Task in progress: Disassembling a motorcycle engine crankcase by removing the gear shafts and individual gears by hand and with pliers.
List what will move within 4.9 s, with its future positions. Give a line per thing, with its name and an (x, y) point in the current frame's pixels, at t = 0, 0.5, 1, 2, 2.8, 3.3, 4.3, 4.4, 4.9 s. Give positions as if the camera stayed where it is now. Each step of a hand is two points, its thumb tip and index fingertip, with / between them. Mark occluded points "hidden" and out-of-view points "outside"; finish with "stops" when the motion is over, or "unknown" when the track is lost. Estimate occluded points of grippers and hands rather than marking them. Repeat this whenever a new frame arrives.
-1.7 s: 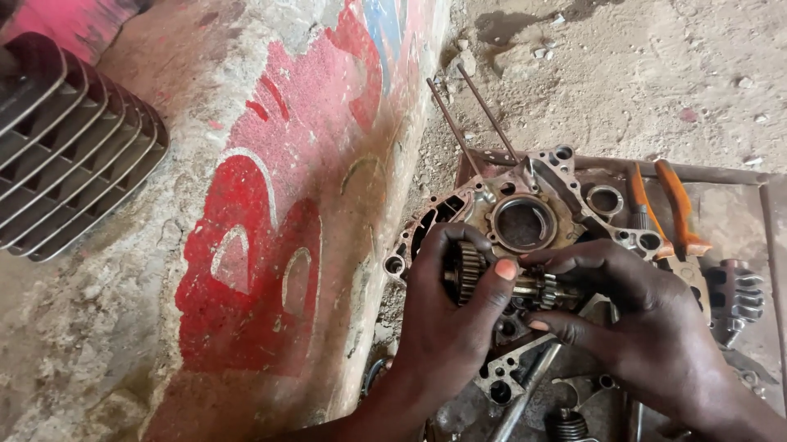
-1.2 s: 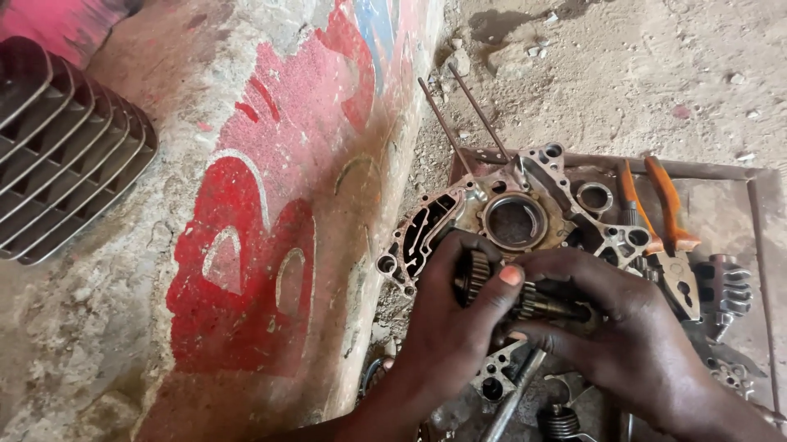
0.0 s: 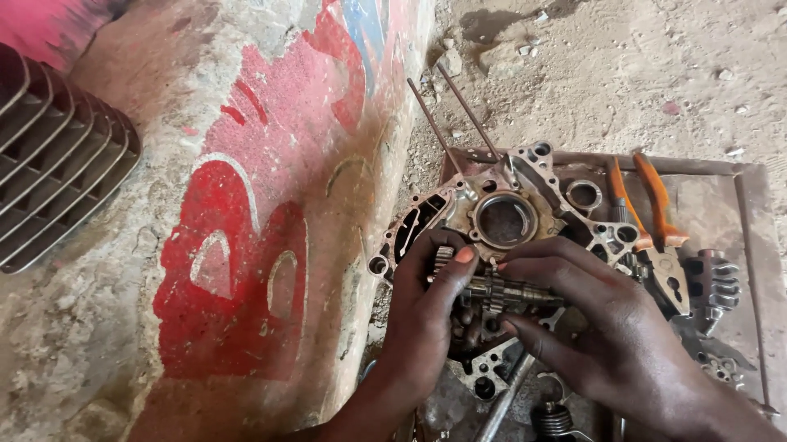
steel gear shaft assembly: (489, 287) (490, 278) (493, 277) (494, 275) (497, 277) (498, 280) (587, 262) (584, 264) (580, 264)
small steel gear: hidden hidden hidden hidden hidden hidden (460, 290) (458, 287) (453, 273)
left hand: (470, 253)/(467, 262) (475, 309)/(472, 259) (465, 284)/(474, 250) (492, 290)/(487, 251) (500, 295)/(493, 246) (502, 295)/(496, 239) (450, 303)/(457, 264) (458, 307)/(458, 283) (440, 300)/(449, 274)
right hand: (505, 324)/(500, 277) (514, 313)/(511, 258) (517, 316)/(514, 260) (519, 315)/(519, 267) (521, 315)/(518, 265) (507, 330)/(508, 256) (629, 232)/(586, 202) (633, 228)/(583, 208) (635, 223)/(575, 211)

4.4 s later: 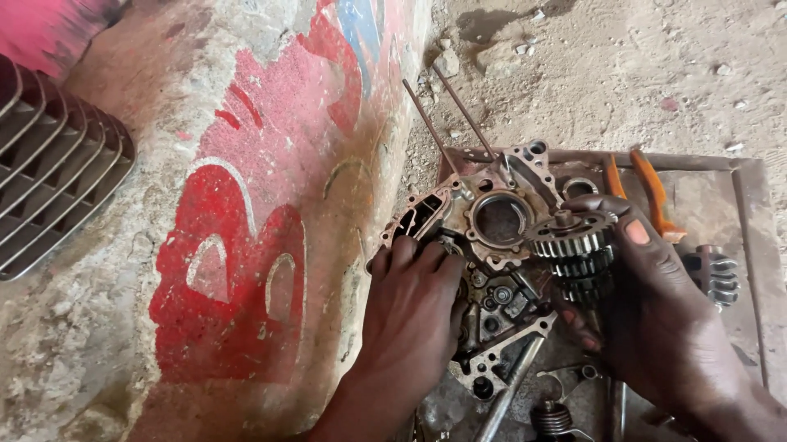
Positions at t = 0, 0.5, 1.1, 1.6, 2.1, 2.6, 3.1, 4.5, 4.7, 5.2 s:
steel gear shaft assembly: (580, 263) (576, 262) (584, 256) (604, 216) (590, 218) (578, 223) (568, 228) (555, 263) (549, 270) (570, 266)
small steel gear: (456, 287) (450, 274) (441, 255) (531, 319) (525, 288) (512, 272) (517, 262) (530, 272) (530, 278) (552, 278)
left hand: (456, 308)/(455, 283) (438, 301)/(447, 275) (449, 246)/(439, 238) (528, 309)/(528, 293) (497, 299)/(515, 263) (509, 287)/(503, 241) (506, 286)/(491, 241) (521, 293)/(503, 242) (532, 304)/(511, 250) (460, 271)/(459, 227)
right hand: (629, 226)/(578, 206) (630, 220)/(570, 209) (632, 224)/(586, 202) (650, 205)/(604, 158) (629, 225)/(631, 162) (617, 245)/(627, 183) (598, 248)/(575, 183) (565, 275)/(512, 241) (561, 280)/(506, 247) (566, 272)/(538, 228)

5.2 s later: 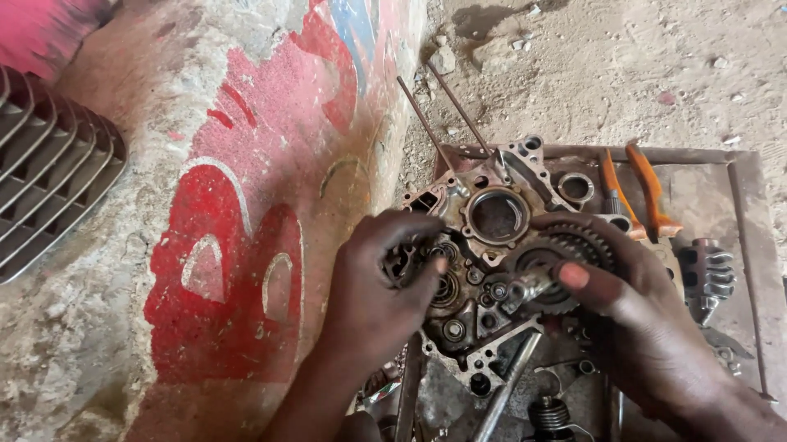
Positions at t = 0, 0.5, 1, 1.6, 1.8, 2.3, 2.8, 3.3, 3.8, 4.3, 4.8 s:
steel gear shaft assembly: (561, 265) (568, 257) (568, 253) (558, 257) (542, 263) (534, 261) (532, 269) (530, 262) (530, 262) (537, 264) (534, 268)
small steel gear: (544, 277) (547, 268) (547, 261) (533, 261) (521, 267) (521, 268) (522, 277) (518, 270) (520, 268) (522, 269) (526, 273)
left hand: (452, 272)/(450, 228) (436, 313)/(442, 317) (471, 279)/(473, 268) (505, 293)/(488, 256) (516, 294)/(503, 260) (506, 289)/(500, 254) (515, 298)/(502, 260) (509, 288)/(499, 252) (505, 285)/(494, 258) (506, 289)/(504, 257) (510, 293)/(509, 262)
right hand: (556, 272)/(530, 228) (559, 259)/(559, 208) (563, 256)/(559, 210) (533, 264)/(544, 214) (522, 276)/(537, 221) (563, 247)/(541, 215) (556, 248)/(532, 218) (558, 245)/(534, 218) (561, 245)/(538, 218) (511, 292)/(537, 220) (515, 295)/(545, 218)

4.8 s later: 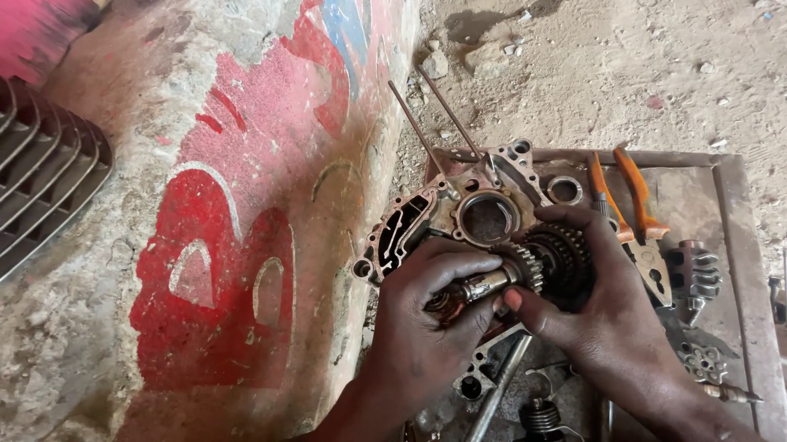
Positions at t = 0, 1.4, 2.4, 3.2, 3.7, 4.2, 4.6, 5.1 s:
steel gear shaft assembly: (526, 268) (563, 253) (558, 256) (562, 257) (562, 252) (557, 252) (553, 254) (542, 262)
small steel gear: (518, 273) (548, 255) (544, 259) (542, 262) (538, 256) (533, 257) (529, 261) (518, 271)
aluminium crankcase half with studs: (482, 248) (482, 248) (482, 248) (482, 248) (482, 248) (482, 248) (481, 265) (478, 262)
left hand: (501, 293)/(500, 262) (426, 293)/(441, 261) (415, 233)/(413, 213) (435, 299)/(430, 255) (428, 294)/(437, 279) (421, 240)/(421, 232) (337, 225)/(338, 221) (346, 244)/(344, 243)
right hand: (508, 296)/(536, 219) (560, 249)/(565, 200) (554, 253)/(561, 202) (553, 260)/(561, 208) (547, 255)/(557, 205) (543, 257)/(556, 206) (535, 263)/(555, 207) (511, 281)/(546, 215)

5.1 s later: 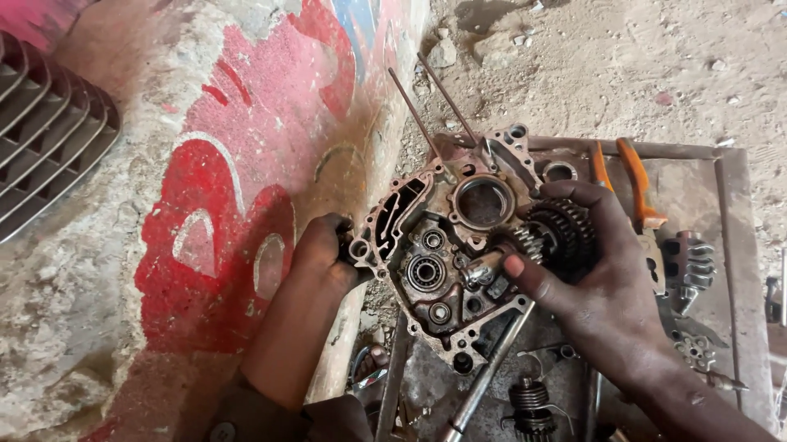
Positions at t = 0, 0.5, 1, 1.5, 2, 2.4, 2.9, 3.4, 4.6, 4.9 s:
steel gear shaft assembly: (539, 243) (500, 252) (468, 260) (453, 270) (447, 298) (426, 295) (439, 289) (439, 283) (465, 286) (469, 284)
small steel gear: (514, 252) (474, 264) hidden hidden hidden hidden hidden hidden hidden hidden
left hand: (347, 225)/(345, 223) (344, 214)/(341, 219) (339, 210)/(333, 223) (341, 213)/(338, 220) (342, 212)/(340, 221) (345, 214)/(339, 224) (338, 208)/(333, 221) (341, 208)/(337, 220) (345, 212)/(343, 217) (346, 212)/(341, 218)
right hand: (507, 260)/(545, 197) (472, 280)/(506, 196) (457, 289)/(468, 215) (455, 303)/(426, 259) (453, 335)/(412, 259) (428, 325)/(400, 259) (456, 305)/(431, 242) (436, 294)/(449, 291) (461, 326)/(439, 219) (456, 328)/(448, 230)

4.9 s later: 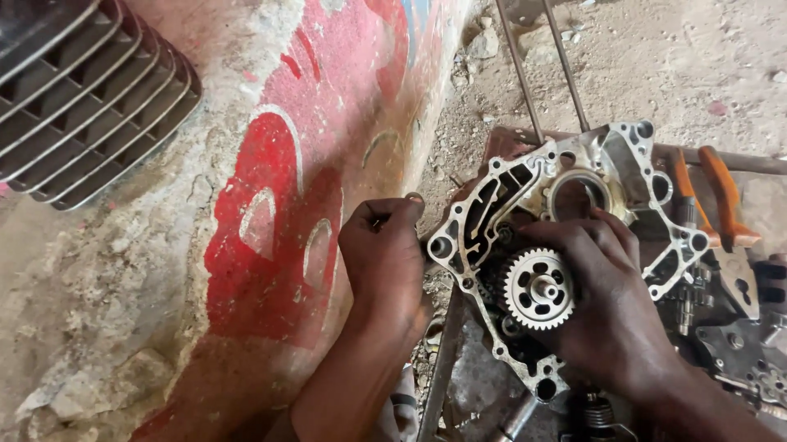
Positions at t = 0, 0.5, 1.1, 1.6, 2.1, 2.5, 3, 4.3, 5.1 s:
steel gear shaft assembly: (539, 289) (538, 289) (542, 293) (535, 283) (532, 286) (525, 277) stops
aluminium crankcase half with studs: (561, 248) (562, 248) (562, 249) (560, 247) (560, 249) (557, 251) (549, 247) stops
orange-handled pliers: (724, 239) (724, 239) (724, 239) (724, 239) (724, 239) (724, 239) (713, 230) (706, 245) (691, 226)
left hand: (416, 202)/(411, 208) (415, 201)/(412, 209) (415, 201)/(410, 208) (414, 201)/(406, 211) (411, 197)/(401, 211) (406, 199)/(397, 213) (402, 201)/(396, 211) (401, 199)/(391, 217) (400, 200)/(391, 216)
right hand: (519, 333)/(524, 229) (523, 331)/(527, 223) (513, 332)/(534, 243) (553, 269)/(509, 233) (538, 276)/(502, 222) (664, 203)/(647, 179) (700, 253)/(710, 208) (766, 178)/(685, 169) outside

